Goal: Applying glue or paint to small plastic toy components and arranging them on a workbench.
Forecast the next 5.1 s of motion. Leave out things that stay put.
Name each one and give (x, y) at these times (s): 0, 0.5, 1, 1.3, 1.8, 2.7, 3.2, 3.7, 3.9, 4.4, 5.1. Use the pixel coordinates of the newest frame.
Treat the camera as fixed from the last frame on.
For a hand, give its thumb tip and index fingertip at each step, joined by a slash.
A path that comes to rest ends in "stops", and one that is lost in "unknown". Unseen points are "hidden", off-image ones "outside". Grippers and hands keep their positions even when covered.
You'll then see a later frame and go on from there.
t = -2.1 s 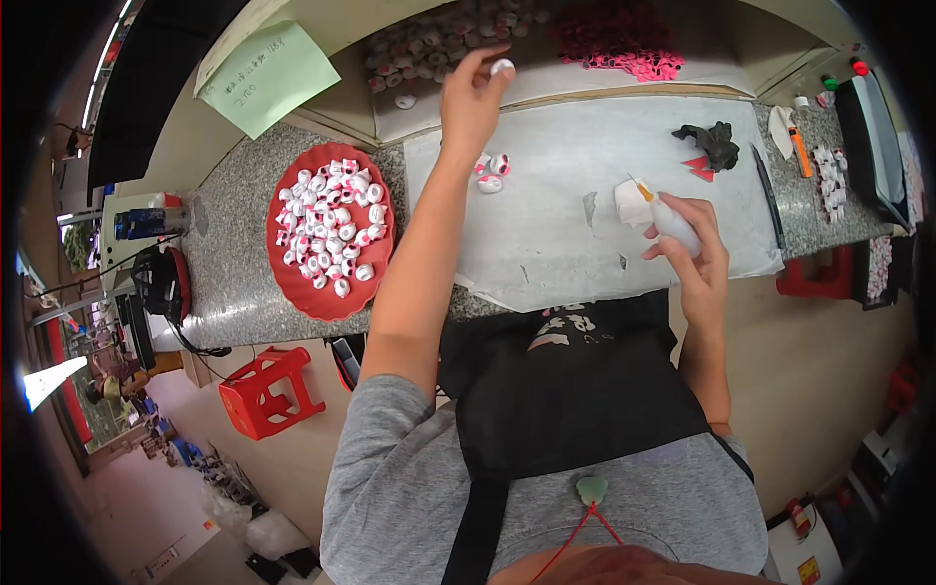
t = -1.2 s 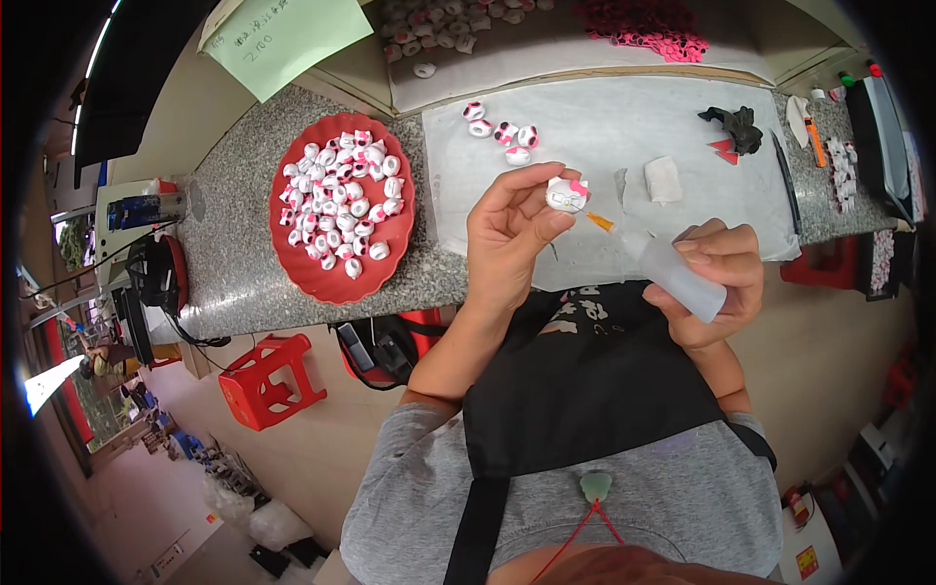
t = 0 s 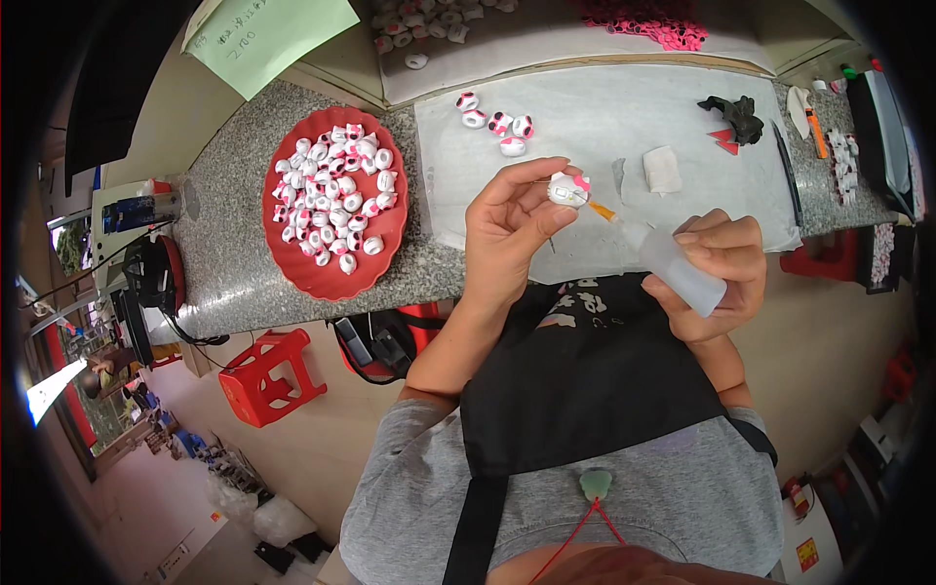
glue bottle with orange needle tip: (674, 268) (669, 269) (681, 197) (642, 42) (662, 73) (667, 193) (665, 208) (663, 209) (662, 212) (659, 224) (697, 194)
white toy cat head with pink bow: (569, 189) (572, 195) (521, 166) (499, 154) (513, 155) (596, 187) (607, 209) (603, 205) (603, 207) (600, 227) (538, 142)
tiny pink toy sunglasses: hidden hidden hidden hidden (612, 67) (599, 199) (604, 220) (601, 217) (601, 218) hidden hidden
left hand: (573, 215)/(560, 163) (579, 220)/(568, 171) (537, 191)/(516, 143) (508, 176)/(481, 133) (520, 171)/(496, 131) (594, 210)/(591, 167) (596, 227)/(598, 191) (593, 224)/(595, 186) (593, 226)/(594, 185) (598, 246)/(597, 210) (555, 117)/(556, 87)
right hand: (639, 286)/(693, 253) (630, 285)/(686, 254) (661, 207)/(692, 176) (625, 56)/(635, 47) (628, 76)/(634, 73) (621, 203)/(630, 177) (614, 230)/(614, 191) (613, 225)/(607, 188) (613, 222)/(607, 186) (614, 243)/(607, 208) (664, 190)/(667, 151)

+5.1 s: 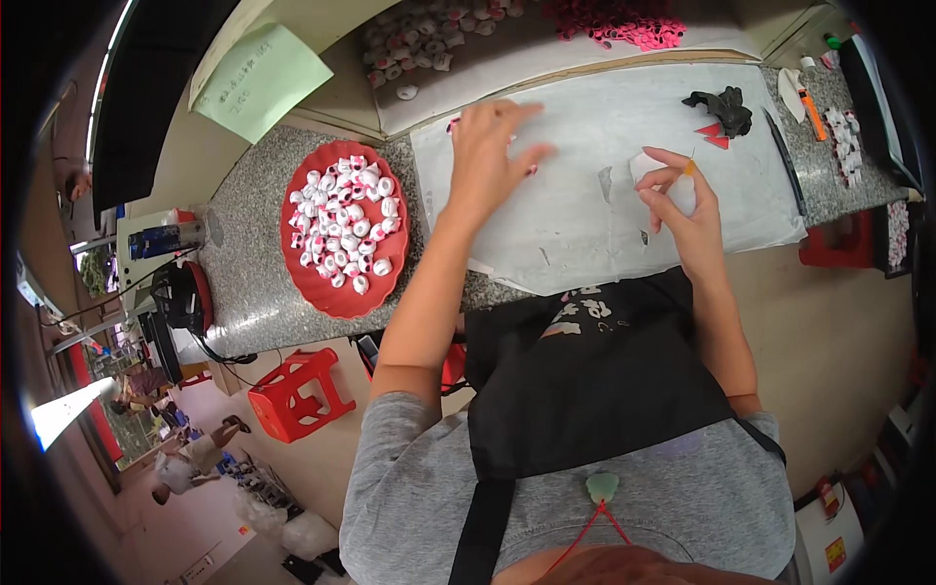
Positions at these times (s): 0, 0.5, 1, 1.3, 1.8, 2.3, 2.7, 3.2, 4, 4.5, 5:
glue bottle with orange needle tip: (680, 195) (703, 203) (696, 191) (697, 230) (652, 284) (656, 283) (651, 285) (642, 287) (617, 58) (613, 49) (642, 196)
white toy cat head with pink bow: hidden (491, 33) (523, 193) (537, 204) (541, 215) (540, 215) (548, 216) (551, 218) (461, 195) (483, 191) (558, 193)
tiny pink toy sunglasses: hidden hidden hidden hidden hidden hidden hidden hidden hidden (582, 44) (570, 214)
left hand: (535, 134)/(532, 106) (490, 33)/(487, 20) (512, 186)/(525, 166) (550, 225)/(532, 179) (550, 234)/(528, 188) (551, 234)/(530, 189) (557, 236)/(539, 191) (563, 237)/(548, 195) (474, 211)/(446, 177) (497, 209)/(473, 172) (559, 211)/(551, 174)
right hand: (645, 195)/(646, 155) (695, 216)/(693, 181) (698, 206)/(705, 176) (682, 245)/(716, 213) (619, 310)/(676, 267) (623, 303)/(676, 268) (619, 309)/(674, 270) (610, 306)/(660, 270) (598, 68)/(606, 57) (588, 57)/(598, 50) (595, 213)/(603, 203)

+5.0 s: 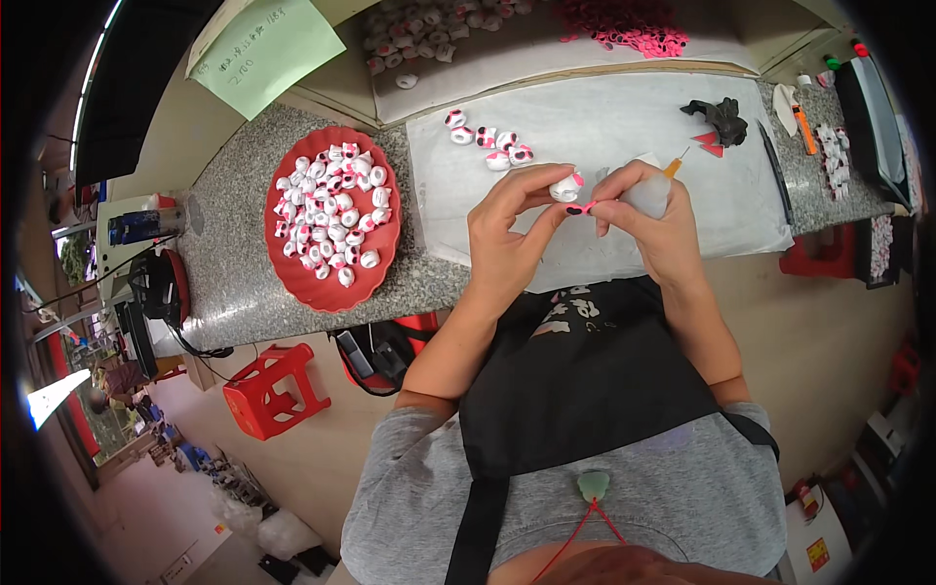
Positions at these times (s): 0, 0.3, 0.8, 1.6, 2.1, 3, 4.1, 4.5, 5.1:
glue bottle with orange needle tip: (648, 196) (648, 196) (631, 221) (639, 227) (639, 224) (669, 196) (691, 276) (658, 290) (660, 290)
white toy cat head with pink bow: (566, 187) (574, 196) (578, 218) (583, 222) (586, 224) (531, 128) stops
white toy cat head with pink bow: (407, 80) (407, 80) (407, 80) (407, 80) (407, 80) hidden (549, 211) stops
tiny pink toy sunglasses: (578, 209) (583, 206) (576, 230) (582, 234) (566, 194) (543, 141) hidden hidden hidden
left hand: (563, 206)/(559, 169) (573, 215)/(571, 177) (568, 237)/(571, 201) (573, 240)/(574, 205) (580, 240)/(579, 212) (422, 83)/(420, 68) (555, 232)/(537, 186) stops
right hand: (601, 209)/(609, 200) (603, 207)/(610, 200) (584, 240)/(578, 198) (592, 236)/(583, 200) (598, 236)/(587, 209) (663, 205)/(658, 174) (653, 294)/(707, 257) (617, 312)/(674, 277) (624, 304)/(675, 279)

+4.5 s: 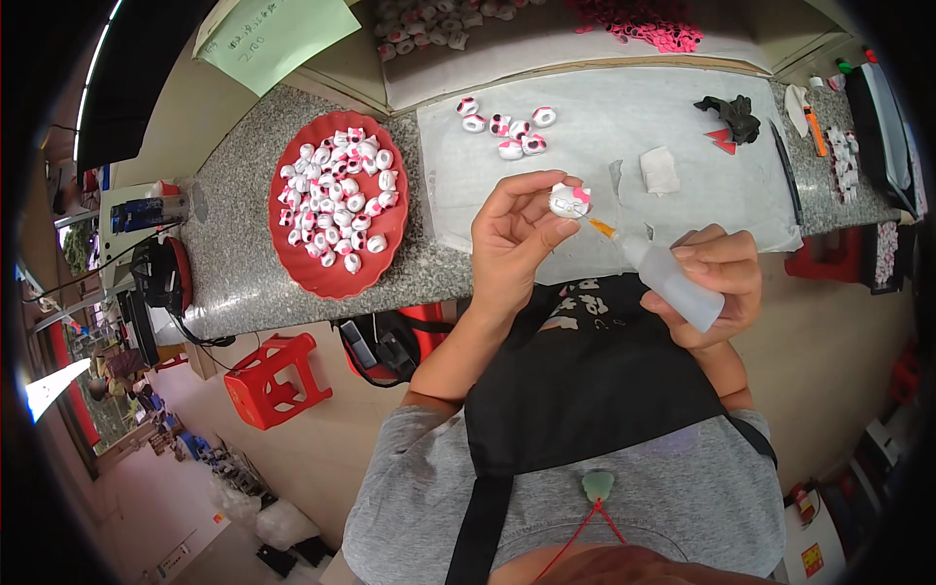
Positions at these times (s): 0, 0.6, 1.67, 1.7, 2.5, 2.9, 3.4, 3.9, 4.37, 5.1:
glue bottle with orange needle tip: (674, 282) (676, 283) (671, 269) (672, 266) (609, 44) (672, 181) (675, 203) (662, 212) (661, 223) (652, 214)
white toy cat head with pink bow: (570, 200) (570, 202) (573, 196) (571, 195) (473, 170) (560, 165) (603, 187) (597, 193) (611, 220) (596, 205)
tiny pink toy sunglasses: hidden hidden hidden hidden hidden (611, 175) (606, 205) (599, 206) (609, 232) (598, 218)
left hand: (573, 224)/(554, 173) (573, 226)/(554, 175) (576, 223)/(568, 180) (573, 221)/(565, 177) (488, 190)/(459, 152) (568, 190)/(551, 145) (593, 210)/(599, 176) (593, 216)/(592, 176) (600, 237)/(603, 203) (588, 220)/(585, 188)
right hand: (631, 305)/(691, 269) (638, 296)/(691, 271) (634, 287)/(684, 255) (637, 281)/(687, 249) (602, 50)/(604, 33) (627, 184)/(632, 173) (629, 213)/(633, 204) (622, 219)/(629, 186) (616, 236)/(613, 200) (615, 223)/(607, 187)

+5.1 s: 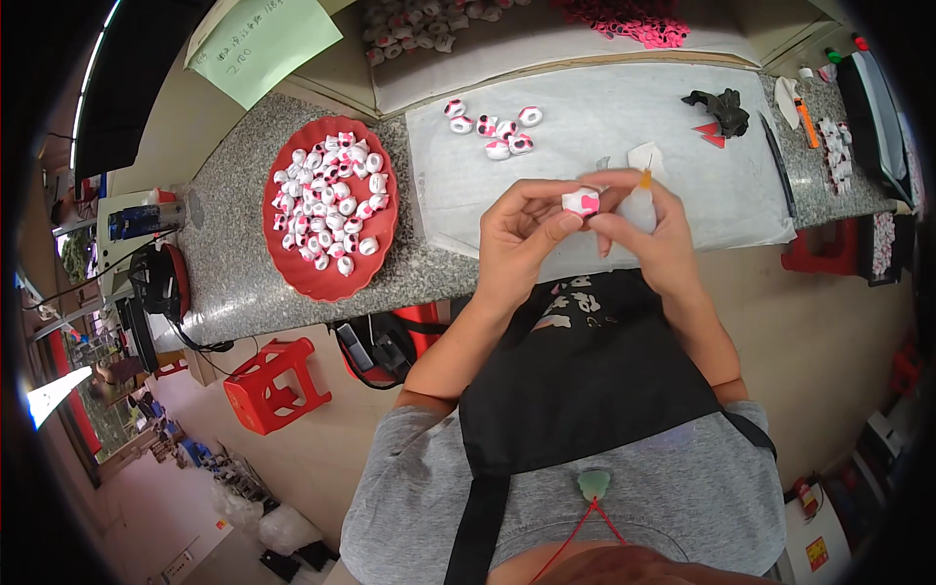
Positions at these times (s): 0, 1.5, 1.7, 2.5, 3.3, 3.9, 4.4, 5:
glue bottle with orange needle tip: (638, 209) (696, 175) (686, 191) (695, 263) (667, 283) (663, 286) (655, 281) (668, 274)
white toy cat head with pink bow: (581, 202) (464, 168) stops
white toy cat head with pink bow: hidden hidden hidden (548, 194) (553, 198) (557, 202) stops
left hand: (574, 217)/(569, 185) (489, 49)/(479, 32) (489, 18)/(474, 4) (552, 219)/(533, 166) (556, 221)/(538, 168) (562, 226)/(544, 176) (571, 229)/(560, 182) (566, 223)/(555, 174)
right hand: (601, 220)/(592, 184) (685, 180)/(694, 155) (672, 191)/(675, 162) (666, 281)/(716, 243) (631, 296)/(686, 269) (628, 303)/(683, 275) (622, 297)/(673, 267) (628, 290)/(683, 261)

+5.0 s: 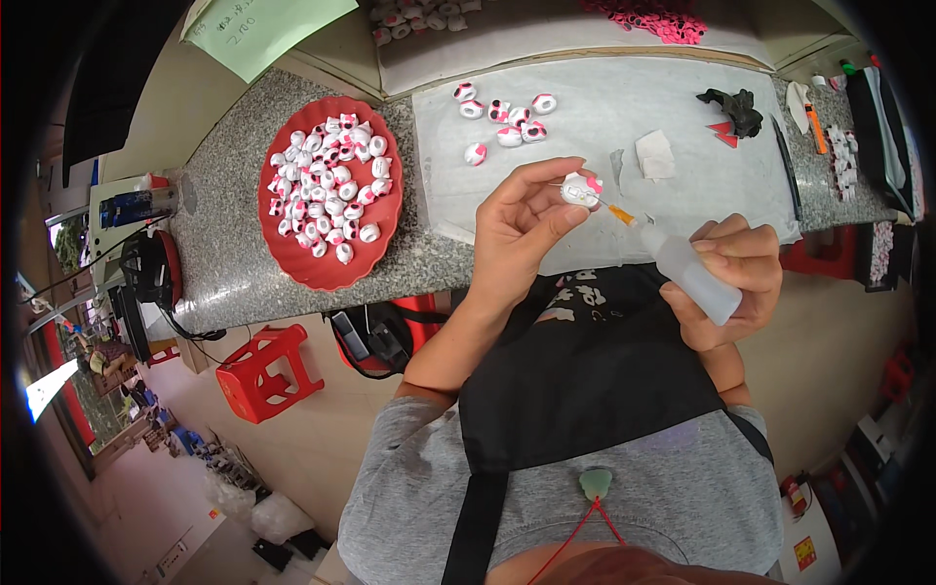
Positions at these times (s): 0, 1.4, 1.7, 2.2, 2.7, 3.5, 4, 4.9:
glue bottle with orange needle tip: (692, 273) (670, 56) (633, 27) (699, 167) (684, 200) (667, 213) (669, 214) (690, 169)
white toy cat head with pink bow: (581, 190) (523, 155) (519, 156) (572, 161) (600, 178) (610, 207) (611, 201) (600, 178)
tiny pink toy sunglasses: hidden hidden (613, 22) (644, 160) (608, 202) (611, 221) (609, 213) (605, 189)
left hand: (585, 215)/(575, 164) (534, 177)/(512, 138) (530, 174)/(507, 137) (579, 184)/(563, 138) (596, 200)/(596, 160) (597, 227)/(602, 190) (600, 219)/(602, 183) (596, 191)/(592, 163)
right hand: (648, 287)/(709, 261) (649, 61)/(653, 43) (629, 29)/(639, 16) (654, 161)/(656, 148) (630, 204)/(637, 195) (613, 227)/(610, 187) (620, 221)/(614, 182) (671, 170)/(672, 146)

